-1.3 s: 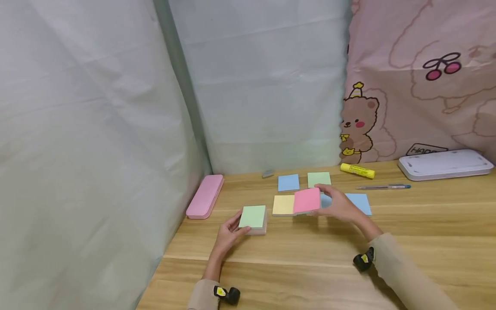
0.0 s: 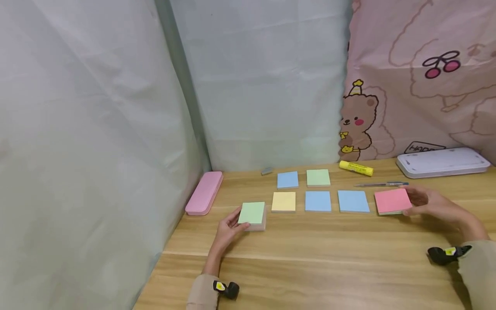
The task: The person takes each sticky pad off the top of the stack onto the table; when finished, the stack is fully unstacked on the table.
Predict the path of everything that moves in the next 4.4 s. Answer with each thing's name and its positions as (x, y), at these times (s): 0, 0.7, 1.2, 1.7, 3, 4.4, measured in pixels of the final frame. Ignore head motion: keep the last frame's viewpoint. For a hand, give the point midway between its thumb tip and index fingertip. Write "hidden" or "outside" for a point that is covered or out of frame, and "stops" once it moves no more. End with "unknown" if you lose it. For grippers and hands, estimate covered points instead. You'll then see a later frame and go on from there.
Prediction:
green sticky pad: (251, 213) (251, 213) (251, 213) (251, 213) (252, 212) (263, 209)
right hand: (395, 198) (395, 199) (393, 196) (376, 185) (252, 208) (260, 207)

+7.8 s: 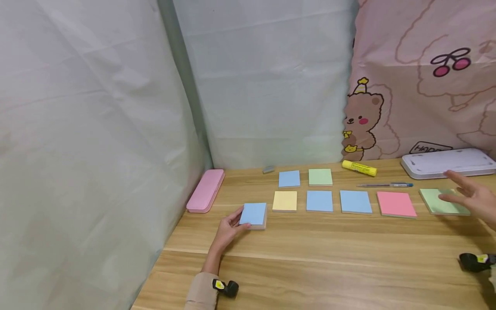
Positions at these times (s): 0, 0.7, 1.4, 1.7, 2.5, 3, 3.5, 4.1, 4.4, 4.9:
blue sticky pad: (253, 214) (253, 214) (253, 214) (253, 214) (254, 212) (259, 191) (259, 184) stops
right hand: (436, 180) (324, 191) (269, 203) (255, 210) (251, 210) (256, 190) (255, 182) (255, 176) (251, 188) (247, 211)

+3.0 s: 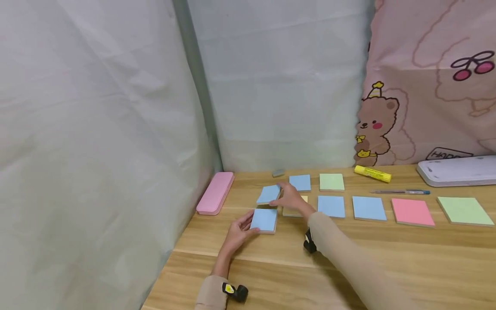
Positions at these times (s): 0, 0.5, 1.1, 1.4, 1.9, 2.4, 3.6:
right hand: (265, 193) (265, 185) (265, 180) (261, 191) (257, 214) (258, 220) unknown

